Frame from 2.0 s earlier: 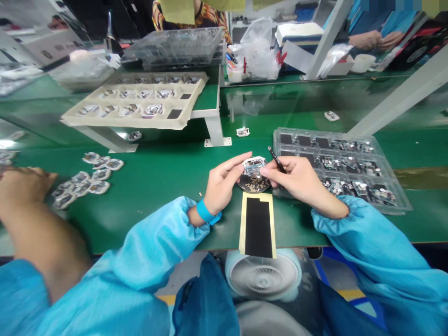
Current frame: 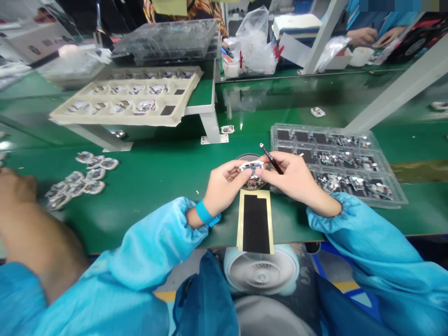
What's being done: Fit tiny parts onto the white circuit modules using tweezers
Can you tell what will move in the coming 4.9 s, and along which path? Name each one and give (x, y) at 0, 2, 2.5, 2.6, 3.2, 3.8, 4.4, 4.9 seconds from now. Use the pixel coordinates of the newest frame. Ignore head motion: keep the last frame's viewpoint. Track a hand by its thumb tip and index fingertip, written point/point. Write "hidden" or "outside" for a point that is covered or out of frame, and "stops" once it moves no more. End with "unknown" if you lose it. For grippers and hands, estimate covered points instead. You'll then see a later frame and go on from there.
black tweezers: (272, 160) (306, 137) (267, 165) (266, 167) (277, 166) (272, 174) (290, 169) (297, 170)
white circuit module: (251, 168) hidden (167, 129) stops
white circuit module: (227, 130) hidden hidden hidden (235, 160) (242, 175) (244, 180) (244, 181)
left hand: (254, 170)/(254, 165) (217, 120)/(209, 120) (216, 124)/(208, 127) unknown
right hand: (257, 172)/(257, 166) (292, 133)/(282, 151) (258, 173)/(257, 170) (256, 176)/(255, 173) (266, 176)/(266, 175) (263, 186)/(263, 184) (269, 178)/(272, 176) (273, 179)/(276, 176)

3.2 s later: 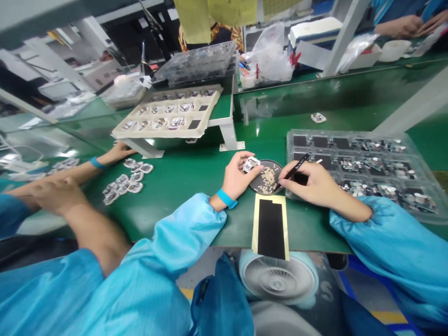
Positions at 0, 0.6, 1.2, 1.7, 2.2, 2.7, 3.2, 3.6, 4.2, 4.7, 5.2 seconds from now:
black tweezers: (292, 172) (287, 179) (305, 175) (311, 176) (314, 177) (302, 181) (299, 181) stops
white circuit module: (251, 165) (257, 180) (259, 184) stops
left hand: (261, 167)/(250, 157) (264, 179)/(259, 172) (267, 184)/(261, 178) (268, 188)/(263, 179) (267, 182)/(264, 179) (266, 184)/(264, 179) stops
right hand: (281, 181)/(281, 180) (278, 190)/(277, 189) (284, 183)/(286, 181) (287, 184)/(290, 181) (288, 183)/(292, 181) (281, 185)/(281, 183) (278, 186)/(278, 184) (278, 186)/(278, 184) (277, 186)/(276, 183) (279, 183)/(280, 181) (281, 184)/(279, 182)

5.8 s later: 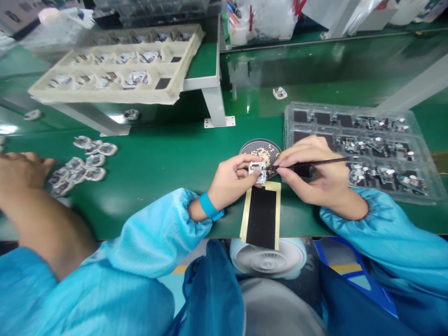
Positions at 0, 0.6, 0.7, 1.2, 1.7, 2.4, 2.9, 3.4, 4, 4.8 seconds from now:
black tweezers: (309, 163) (321, 157) (316, 159) (306, 160) (305, 160) (399, 94) (366, 137) (365, 119) (269, 143) (282, 143)
white circuit module: (258, 172) (260, 171) (258, 170) (256, 167) (255, 166) (250, 166) (250, 168) (254, 175) (256, 181) (252, 152)
small dark circuit board: hidden hidden hidden hidden hidden hidden hidden (349, 126) (254, 154) (257, 153)
left hand: (266, 175)/(263, 162) (268, 173)/(266, 159) (266, 171)/(264, 157) (262, 170)/(261, 154) (260, 169)/(260, 153) (263, 167)/(255, 159) (264, 166)/(260, 160) (269, 171)/(260, 171) (268, 168)/(262, 175) (248, 161)/(254, 138)
right hand: (279, 171)/(280, 167) (286, 171)/(290, 164) (284, 172)/(288, 166) (279, 171)/(281, 167) (278, 170)/(280, 166) (372, 119)/(360, 123) (353, 141)/(362, 140) (351, 129)/(347, 129) (257, 151)/(250, 144) (261, 156)/(266, 162)

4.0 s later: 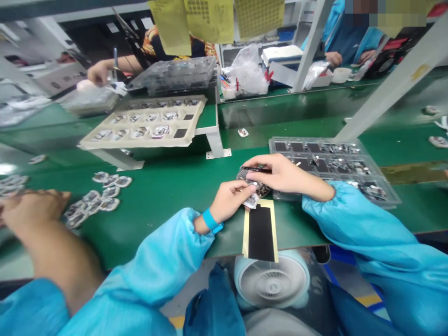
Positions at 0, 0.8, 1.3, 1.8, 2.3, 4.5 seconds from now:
black tweezers: (256, 169) (266, 168) (265, 168) (263, 172) (262, 174) (274, 162)
white circuit module: (251, 199) (246, 176) (246, 176) (246, 178) (246, 181) hidden
left hand: (258, 187)/(255, 194) (243, 183)/(246, 166) (251, 185)/(246, 166) (251, 183)/(249, 170) (251, 183)/(249, 178) unknown
right hand: (248, 175)/(243, 170) (252, 179)/(257, 183) (250, 177)/(258, 185) (250, 184)/(251, 174) (250, 183)/(254, 182) (267, 166)/(267, 166)

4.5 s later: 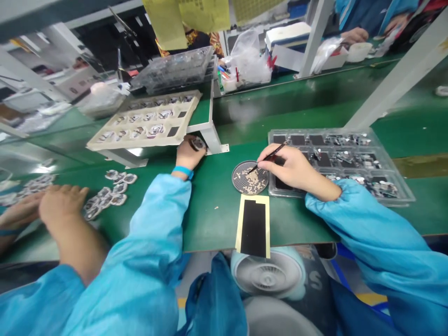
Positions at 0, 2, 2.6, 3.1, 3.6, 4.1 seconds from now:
black tweezers: (267, 158) (331, 146) (268, 156) (265, 172) (261, 175) (260, 170)
white circuit module: hidden (240, 178) (238, 187) (241, 179) stops
small dark circuit board: hidden (319, 151) (256, 167) (249, 174) (245, 177) (245, 177)
right hand: (259, 163)/(260, 162) (312, 155)/(324, 155) (258, 167)/(269, 163) (253, 177)/(255, 176) (247, 180)/(258, 189) (247, 178)/(262, 189)

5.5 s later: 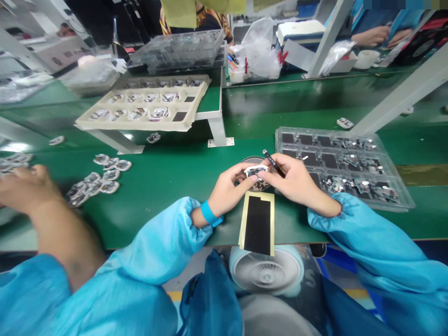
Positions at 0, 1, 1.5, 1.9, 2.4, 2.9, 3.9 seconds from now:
black tweezers: (274, 164) (269, 173) (267, 162) (268, 167) (288, 159) (283, 154) (273, 176)
white circuit module: (255, 171) (251, 174) (235, 164) (189, 137) stops
white circuit module: (160, 113) (160, 113) (160, 113) (160, 113) (160, 113) (156, 109) (251, 183)
small dark circuit board: (256, 172) (252, 173) (237, 164) hidden hidden hidden hidden
left hand: (259, 177)/(260, 166) (253, 178)/(256, 174) (232, 162)/(233, 166) (192, 134)/(193, 140) (178, 133)/(179, 149) (162, 119)/(158, 118) (254, 182)/(256, 176)
right hand: (258, 176)/(262, 170) (260, 178)/(255, 173) (262, 167)/(261, 165) (263, 171)/(264, 171) (277, 157)/(273, 158) (283, 154)/(279, 157) (267, 182)/(266, 180)

